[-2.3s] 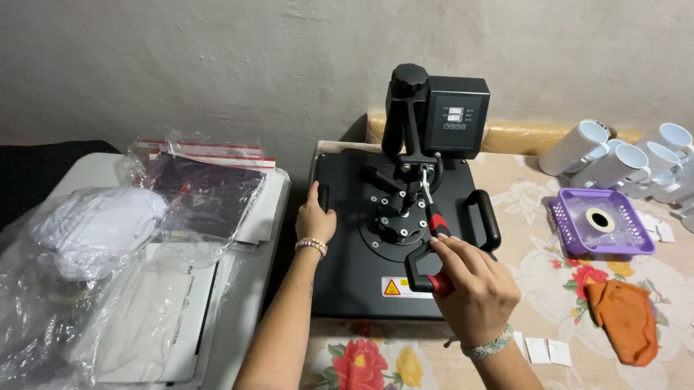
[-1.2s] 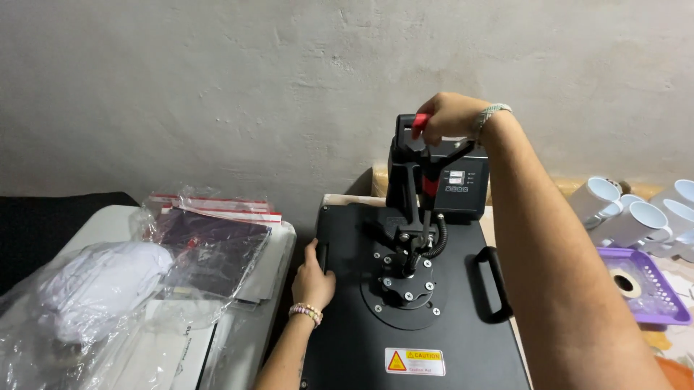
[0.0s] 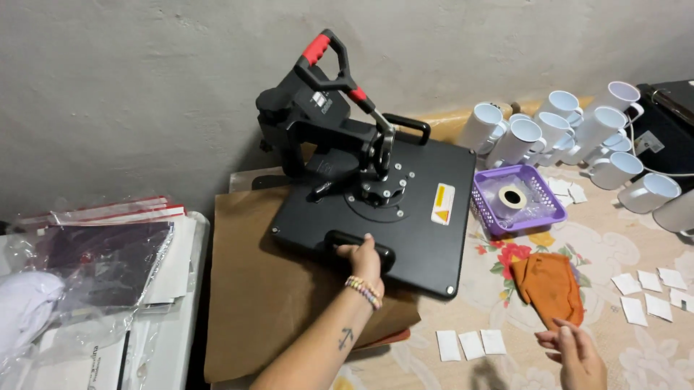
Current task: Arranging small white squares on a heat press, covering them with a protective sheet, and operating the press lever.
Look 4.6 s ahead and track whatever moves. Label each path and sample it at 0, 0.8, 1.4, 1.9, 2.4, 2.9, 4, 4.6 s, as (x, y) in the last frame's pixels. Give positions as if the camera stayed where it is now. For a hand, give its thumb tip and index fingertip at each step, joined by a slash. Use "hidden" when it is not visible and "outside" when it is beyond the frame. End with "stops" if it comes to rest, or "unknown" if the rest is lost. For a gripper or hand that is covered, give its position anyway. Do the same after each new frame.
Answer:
black heat press swing platen: (380, 204) (389, 176) stops
brown protective sheet: (276, 290) (276, 290) (282, 293) (292, 355) outside outside outside outside
small white square: hidden hidden hidden hidden (264, 286) (264, 286) (280, 277) (282, 274)
left hand: (366, 237)/(357, 245) (288, 317)/(287, 299) (203, 374)/(213, 343) outside outside outside (282, 276)/(282, 263) (281, 290)/(288, 289)
right hand: (568, 327)/(555, 322) (413, 305)/(417, 270) (427, 309)/(420, 302) (465, 379)/(465, 368) unknown

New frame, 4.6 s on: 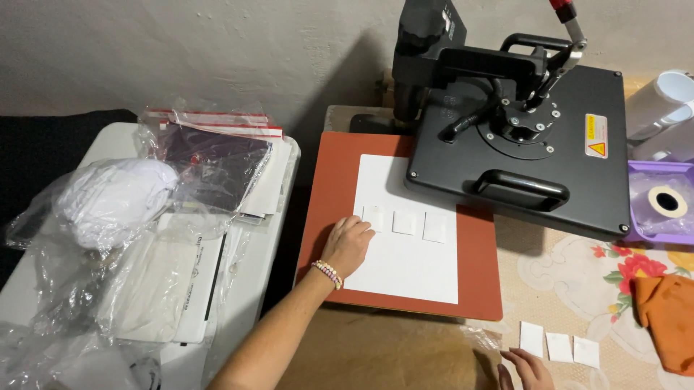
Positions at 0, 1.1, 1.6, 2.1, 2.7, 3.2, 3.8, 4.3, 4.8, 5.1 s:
brown protective sheet: (396, 352) (396, 352) (396, 352) (396, 352) (396, 352) (396, 352) (379, 353) (382, 357) (403, 306) (403, 280)
left hand: (366, 235)/(373, 235) (401, 212)/(410, 214) (408, 231)/(401, 231) (434, 234)/(433, 218) (434, 234)/(436, 216) (423, 238)/(432, 239) (312, 313)/(308, 328) (282, 379)/(269, 363) (289, 277)/(280, 288) (313, 222)/(306, 220)
right hand: (501, 363)/(503, 352) (500, 367)/(501, 356) (499, 368)/(500, 357) (504, 377)/(504, 365) (503, 377)/(502, 365) (502, 379)/(501, 366) (465, 354)/(468, 343) outside (521, 346)/(521, 347) (517, 340)/(527, 321)

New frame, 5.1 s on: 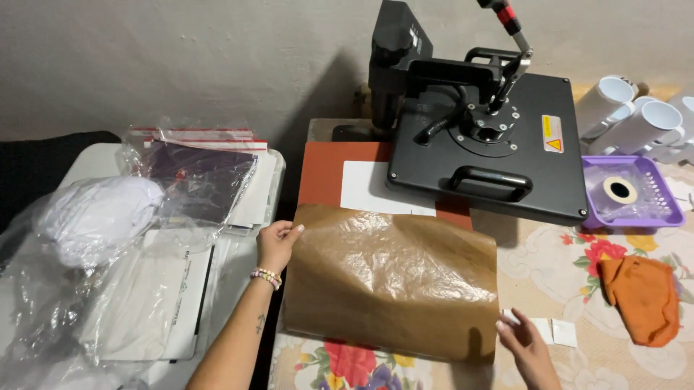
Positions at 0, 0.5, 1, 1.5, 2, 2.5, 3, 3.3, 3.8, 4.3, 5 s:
brown protective sheet: (393, 282) (388, 272) (382, 264) (383, 268) (383, 274) (378, 230) (379, 236) (382, 232) (364, 193) (379, 213) (378, 249)
left hand: (303, 228)/(296, 226) (299, 208)/(292, 206) (305, 189)/(300, 190) (304, 193)/(302, 201) (304, 184)/(299, 193) (298, 144)/(295, 148) (333, 258)/(314, 219) (354, 315)/(347, 253) (317, 224)/(322, 217) (324, 260)/(331, 253) (473, 217)/(464, 193)
right hand: (503, 326)/(511, 309) (502, 348)/(505, 329) (466, 371)/(472, 345) (457, 348)/(462, 331) (492, 362)/(484, 353) (492, 281)/(490, 274) (483, 306)/(489, 299) (492, 298)/(499, 288) (515, 206)/(513, 199) (523, 260)/(514, 255) (486, 312)/(488, 314)

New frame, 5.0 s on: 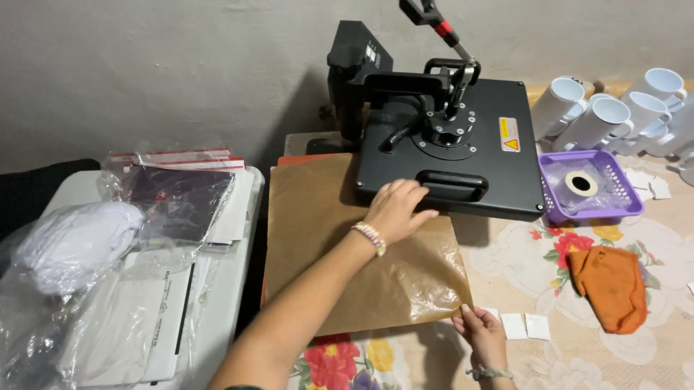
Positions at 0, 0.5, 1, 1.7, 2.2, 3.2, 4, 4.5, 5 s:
black heat press swing platen: (448, 144) (448, 144) (448, 144) (448, 144) (448, 144) (434, 188) (352, 223) (335, 230) (321, 236)
brown protective sheet: (361, 255) (355, 260) (360, 258) (363, 252) (348, 243) (338, 246) (378, 296) stops
left hand: (436, 214)/(427, 192) (325, 225)/(325, 228) (313, 221)/(299, 205) (342, 207)/(325, 194) (470, 203)/(459, 164) (414, 218)/(400, 219) (269, 210)/(272, 208) (265, 202)/(248, 171) (248, 209)/(234, 181)
right hand: (463, 308)/(465, 309) (452, 334)/(450, 332) (455, 318)/(462, 319) (454, 313)/(453, 321) (449, 311)/(449, 320) (454, 318)/(451, 321) (481, 330)/(478, 332) (499, 236)/(495, 236) (439, 194)/(436, 187)

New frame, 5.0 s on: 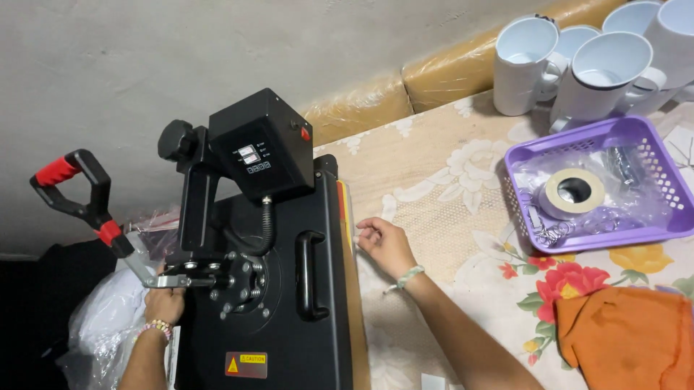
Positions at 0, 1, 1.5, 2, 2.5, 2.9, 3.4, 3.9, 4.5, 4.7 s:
brown protective sheet: (357, 303) (376, 302) (381, 302) (386, 291) (430, 280) (459, 383) (345, 359) (346, 353) (357, 356) hidden
left hand: (180, 285)/(165, 259) (192, 275)/(173, 256) (193, 279)/(171, 256) (192, 279)/(170, 258) (184, 360)/(188, 354) (226, 379)/(231, 369) (220, 383)/(226, 383) outside (216, 385)/(219, 384) (204, 384)/(206, 383)
right hand: (355, 241)/(355, 229) (375, 217)/(367, 212) (378, 221)/(366, 215) (382, 216)/(385, 223) (402, 273)/(403, 272) (408, 251)/(412, 247) (405, 239)/(398, 234) (428, 251)/(418, 247) (400, 269)/(399, 259) (382, 259)/(391, 249)

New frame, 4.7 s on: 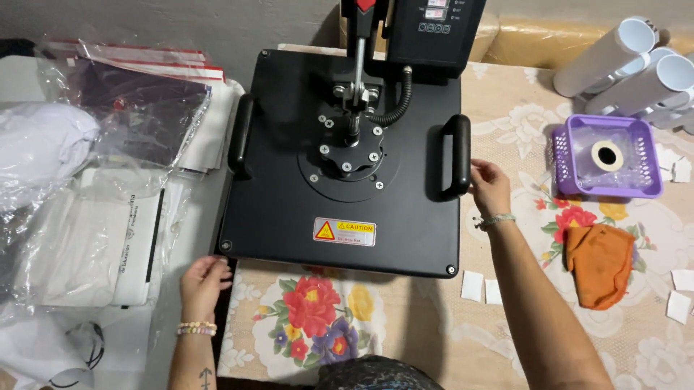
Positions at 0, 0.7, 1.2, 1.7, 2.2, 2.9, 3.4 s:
red and black press lever: (364, 7) (364, 7) outside outside (360, 217) (364, 249) (365, 245)
left hand: (222, 258)/(221, 259) (274, 120)/(261, 89) (263, 123)/(261, 90) (261, 121)/(267, 92) (270, 121)/(266, 96) (439, 335)/(408, 232) (384, 275)/(396, 246)
right hand: (466, 166)/(469, 161) (449, 153)/(477, 114) unknown

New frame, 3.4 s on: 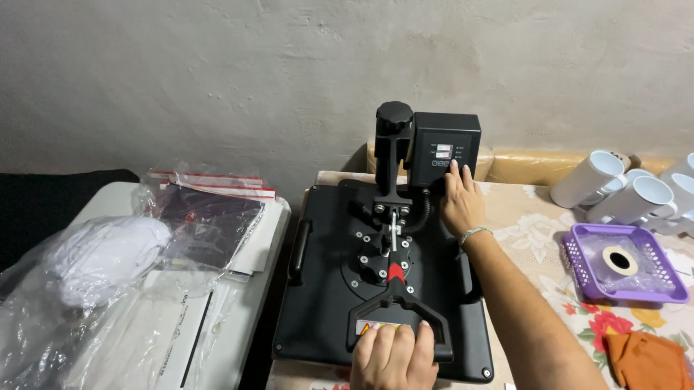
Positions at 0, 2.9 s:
red and black press lever: (398, 327) (284, 291)
left hand: (416, 351)/(425, 326) (335, 314)/(324, 305)
right hand: (445, 192)/(446, 177) outside

